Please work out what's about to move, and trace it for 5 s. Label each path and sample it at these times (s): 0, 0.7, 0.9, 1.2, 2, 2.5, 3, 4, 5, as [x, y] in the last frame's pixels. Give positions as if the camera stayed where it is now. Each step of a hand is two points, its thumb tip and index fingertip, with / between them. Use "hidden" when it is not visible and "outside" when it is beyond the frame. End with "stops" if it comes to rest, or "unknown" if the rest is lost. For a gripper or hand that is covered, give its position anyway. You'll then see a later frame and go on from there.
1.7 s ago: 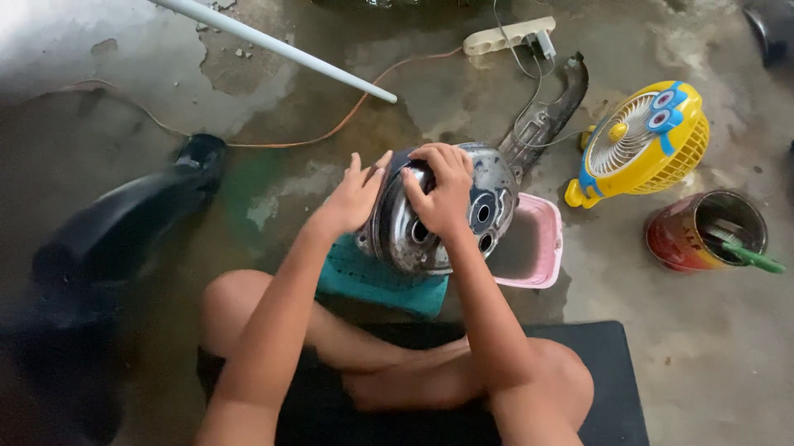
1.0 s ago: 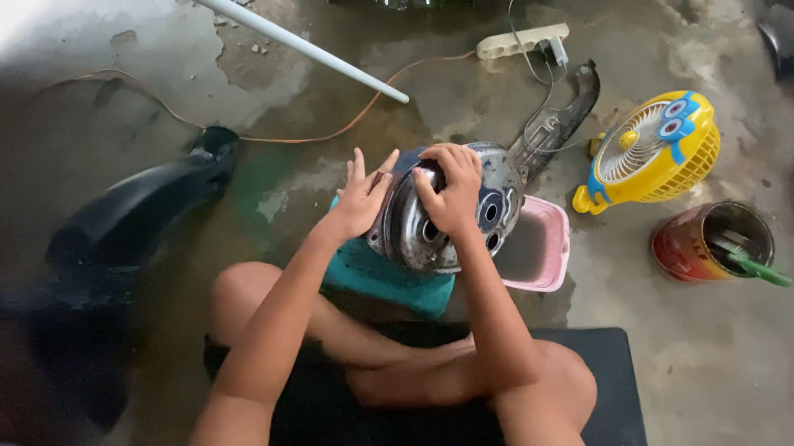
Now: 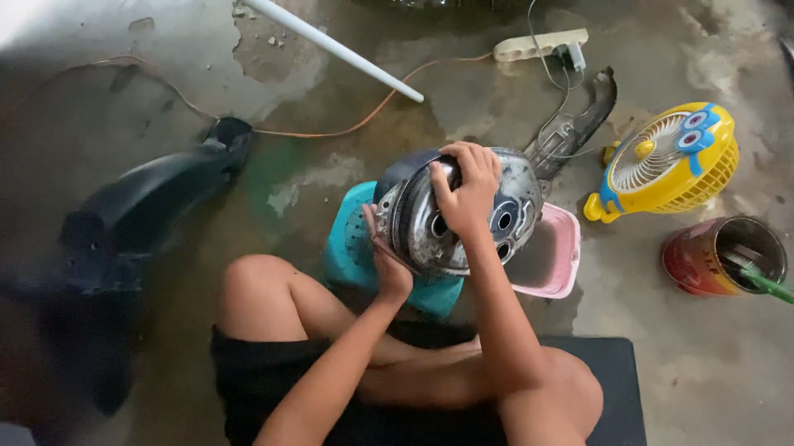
folded brown sandpaper: [392, 253] [394, 255] [381, 239] [396, 259] [383, 243] [381, 252] [384, 252] [383, 254] [379, 235]
left hand: [389, 233]/[365, 208] [378, 240]/[366, 206] [373, 219]/[350, 190] [389, 238]/[365, 212] [369, 217]/[350, 186] [388, 235]/[365, 207] [389, 236]/[357, 216] [389, 238]/[356, 213] [386, 219]/[349, 192]

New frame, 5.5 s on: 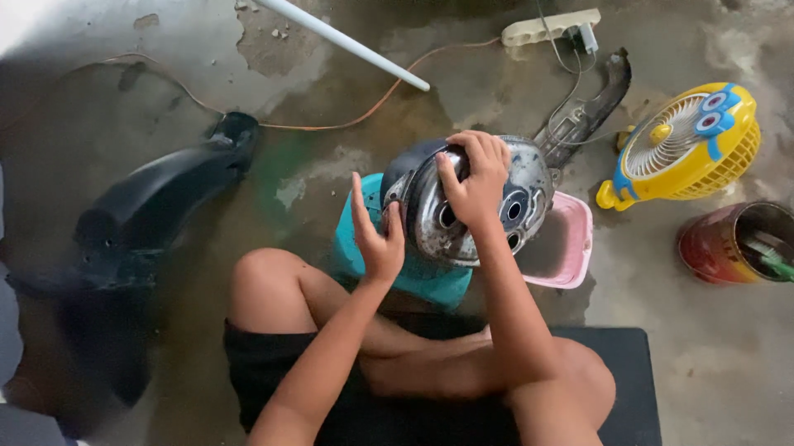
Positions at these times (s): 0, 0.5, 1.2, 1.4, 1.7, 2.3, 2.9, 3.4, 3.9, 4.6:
folded brown sandpaper: [385, 221] [384, 230] [382, 229] [383, 223] [382, 221] [380, 206] [384, 228] [383, 229] [385, 244] [384, 216]
left hand: [392, 202]/[356, 177] [394, 214]/[363, 188] [392, 214]/[361, 189] [392, 207]/[359, 182] [391, 204]/[357, 179] [390, 189]/[354, 163] [394, 211]/[363, 186] [394, 214]/[363, 189] [395, 230]/[368, 206] [392, 199]/[363, 173]

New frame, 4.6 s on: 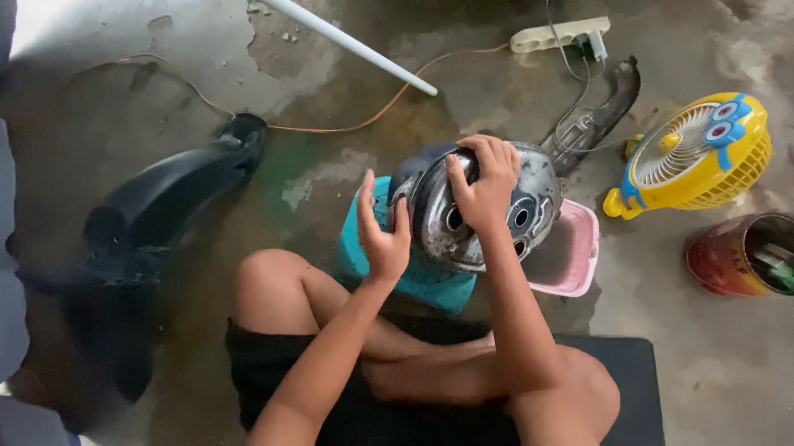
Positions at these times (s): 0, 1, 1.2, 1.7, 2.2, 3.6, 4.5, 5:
folded brown sandpaper: [392, 217] [390, 223] [389, 241] [387, 233] [390, 218] [385, 239] [387, 219] [390, 245]
left hand: [400, 200]/[372, 174] [400, 207]/[372, 183] [400, 224]/[376, 200] [397, 218]/[368, 195] [399, 203]/[366, 178] [398, 227]/[376, 203] [399, 206]/[374, 182] [397, 235]/[378, 215]

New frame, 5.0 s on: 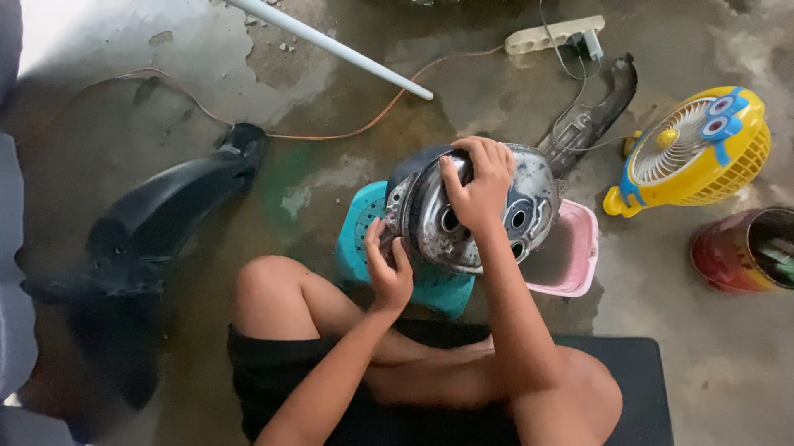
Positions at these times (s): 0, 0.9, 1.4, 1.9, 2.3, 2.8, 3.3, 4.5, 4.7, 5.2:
folded brown sandpaper: [390, 249] [387, 211] [386, 242] [389, 205] [384, 231] [398, 186] [397, 193] hidden hidden hidden
left hand: [396, 239]/[377, 219] [400, 198]/[375, 174] [397, 229]/[380, 209] [402, 190]/[381, 167] [398, 219]/[378, 199] [412, 178]/[402, 150] [410, 184]/[403, 162] [410, 199]/[408, 179] [416, 178]/[411, 153] [414, 184]/[410, 161]
right hand: [445, 161]/[457, 149] [444, 160]/[456, 148] [444, 161]/[456, 149] [445, 161]/[457, 149] [444, 161]/[456, 149] [450, 160]/[463, 147] [448, 163]/[461, 151] [440, 177]/[450, 159] stops

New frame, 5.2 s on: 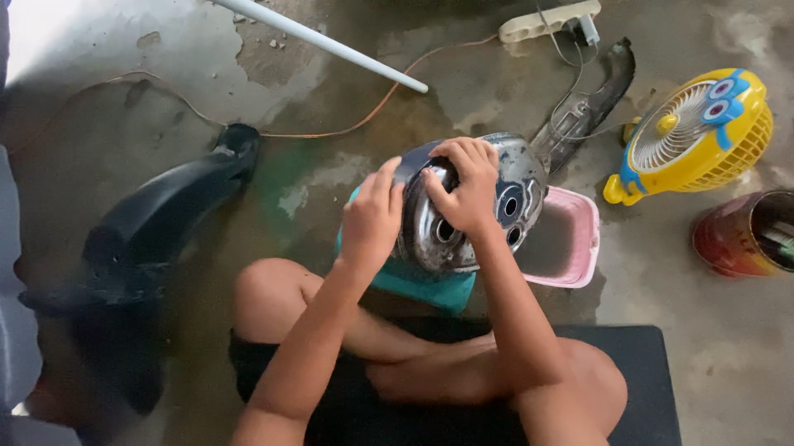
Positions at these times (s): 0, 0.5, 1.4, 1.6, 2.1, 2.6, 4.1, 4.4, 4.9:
folded brown sandpaper: hidden [380, 203] [377, 230] [388, 213] [378, 232] [377, 240] [383, 235] [389, 255] [395, 258]
left hand: [401, 183]/[396, 160] [400, 190]/[394, 191] [393, 194]/[384, 209] [408, 170]/[396, 183] [388, 193]/[380, 208] [383, 200]/[375, 216] [373, 200]/[374, 216] [367, 230]/[373, 241] [361, 239]/[377, 240]

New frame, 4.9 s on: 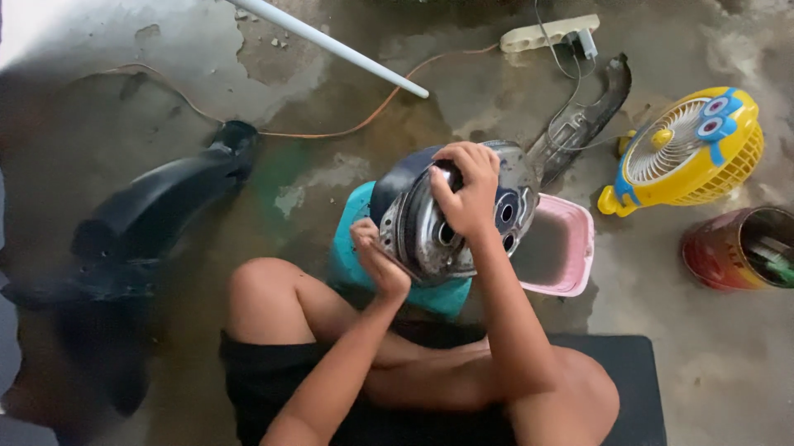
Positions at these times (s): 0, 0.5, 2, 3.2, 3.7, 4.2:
left hand: [363, 239]/[377, 241] [366, 247]/[379, 244] [356, 237]/[371, 232] [404, 180]/[399, 177] [366, 236]/[379, 236] [367, 210]/[377, 207]

